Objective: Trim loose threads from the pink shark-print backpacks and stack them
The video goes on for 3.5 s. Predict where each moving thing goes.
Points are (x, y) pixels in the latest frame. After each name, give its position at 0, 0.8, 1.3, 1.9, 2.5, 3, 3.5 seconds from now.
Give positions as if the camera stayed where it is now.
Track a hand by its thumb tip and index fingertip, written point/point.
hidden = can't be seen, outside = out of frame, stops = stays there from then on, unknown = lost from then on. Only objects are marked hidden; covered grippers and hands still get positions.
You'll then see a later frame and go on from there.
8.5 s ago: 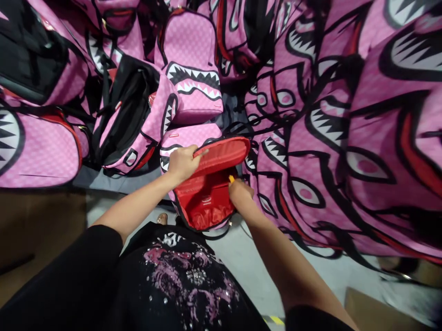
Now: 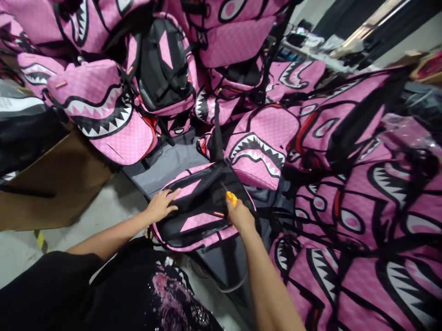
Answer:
pink shark-print backpack: (202, 208) (208, 203) (213, 195) (217, 196) (221, 194) (224, 193) (226, 192)
yellow air blow gun: (231, 200) (214, 196) (226, 205) (231, 203) (236, 207) stops
left hand: (213, 205)/(216, 191) (214, 207)/(219, 193) (230, 188)/(234, 182) (234, 183)/(236, 180) (232, 180)/(233, 182) (235, 181)/(238, 178) (235, 185)/(234, 186)
right hand: (263, 204)/(267, 208) (249, 205)/(254, 210) (249, 214)/(247, 217) (247, 207)/(246, 214) (249, 211)/(245, 216) stops

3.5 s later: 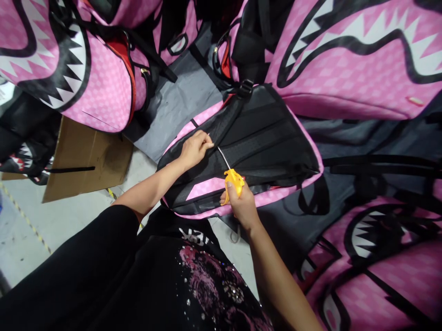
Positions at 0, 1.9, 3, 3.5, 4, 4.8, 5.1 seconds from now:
pink shark-print backpack: (240, 151) (244, 113) (244, 113) (244, 113) (244, 113) (239, 146) (241, 143)
yellow air blow gun: (234, 182) (130, 202) (130, 202) (130, 202) (130, 202) hidden hidden
small black thread snips: hidden hidden (217, 187) hidden hidden (219, 129) (225, 126)
left hand: (247, 141)/(246, 143) (213, 188)/(214, 184) (217, 224)/(224, 215) (217, 228)/(225, 217) (226, 238)/(228, 232) (246, 131)/(246, 127) (245, 131)/(257, 123)
right hand: (264, 180)/(264, 182) (183, 216)/(181, 216) (239, 212)/(237, 212) (238, 203)/(237, 203) (242, 215)/(243, 211) (250, 139)/(252, 138) (255, 137)/(251, 142)

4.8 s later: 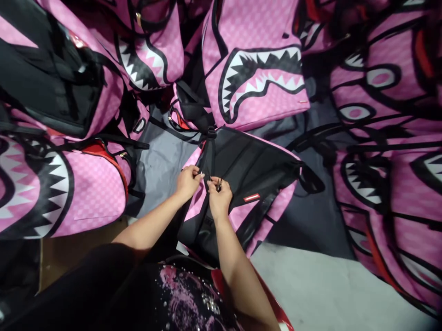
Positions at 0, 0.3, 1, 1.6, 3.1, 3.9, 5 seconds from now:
pink shark-print backpack: (238, 188) (239, 185) (243, 177) (248, 171) (244, 176) stops
small black thread snips: (217, 185) (221, 180) (224, 184) (222, 171) (234, 183) (228, 184) (229, 184)
left hand: (238, 175)/(236, 172) (240, 176)/(245, 166) (250, 172)/(249, 176) (253, 170)/(249, 174) (251, 171)/(247, 172) (250, 173)/(247, 178) (252, 174)/(249, 177)
right hand: (248, 181)/(248, 178) (251, 177)/(250, 182) (250, 187)/(259, 186) (252, 185)/(252, 179) (260, 190)/(263, 184) stops

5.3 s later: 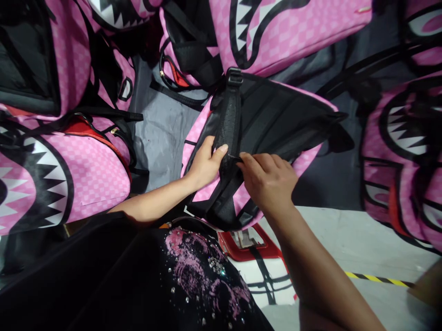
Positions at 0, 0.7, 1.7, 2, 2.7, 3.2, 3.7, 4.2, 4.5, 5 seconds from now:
pink shark-print backpack: (252, 143) (253, 144) (253, 143) (252, 142) (255, 143) (255, 143) (256, 143) (256, 144) (256, 150) (253, 155)
small black thread snips: (236, 159) (240, 161) (237, 158) (236, 158) (236, 156) (233, 158) (235, 155) (233, 158) (309, 182) (254, 204)
left hand: (265, 143)/(260, 145) (265, 143)/(259, 142) (264, 145)/(259, 145) (265, 146)/(260, 145) (265, 147)/(260, 144) (266, 148)/(261, 144) (265, 148)/(259, 145) (269, 150)/(258, 146) (260, 145)/(254, 137) (267, 177)/(255, 152)
right hand: (276, 163)/(278, 154) (279, 165)/(279, 157) (276, 166)/(276, 157) (275, 165)/(275, 157) (277, 163)/(277, 159) (273, 163)/(271, 160) (274, 163)/(274, 161) (274, 167)/(273, 162) (333, 187)/(340, 182) (304, 214)/(300, 214)

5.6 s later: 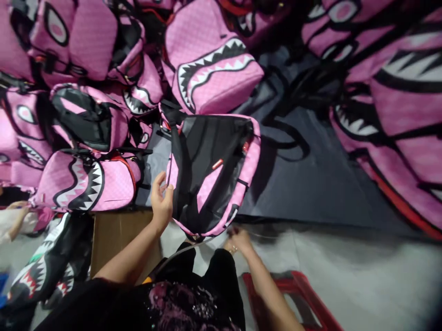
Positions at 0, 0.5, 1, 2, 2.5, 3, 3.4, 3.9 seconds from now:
pink shark-print backpack: (211, 173) (190, 191) (179, 194) (219, 183) (221, 179) (217, 199) (212, 191) (204, 190)
yellow air blow gun: (147, 279) (129, 311) (160, 260) (228, 179) (229, 175) (226, 187) (206, 202) (199, 222)
left hand: (208, 184)/(202, 172) (191, 178)/(194, 170) (183, 210)/(206, 200) (225, 155)/(224, 158) (225, 156)/(223, 161) (229, 156)/(224, 161) (223, 166)/(222, 156) (223, 189)/(219, 175)
right hand: (262, 223)/(263, 228) (208, 289)/(197, 285) (216, 255)/(222, 246) (255, 161)/(258, 161) (256, 160)/(259, 162) (256, 159)/(257, 159) (238, 176)/(244, 176) (236, 216)/(250, 211)

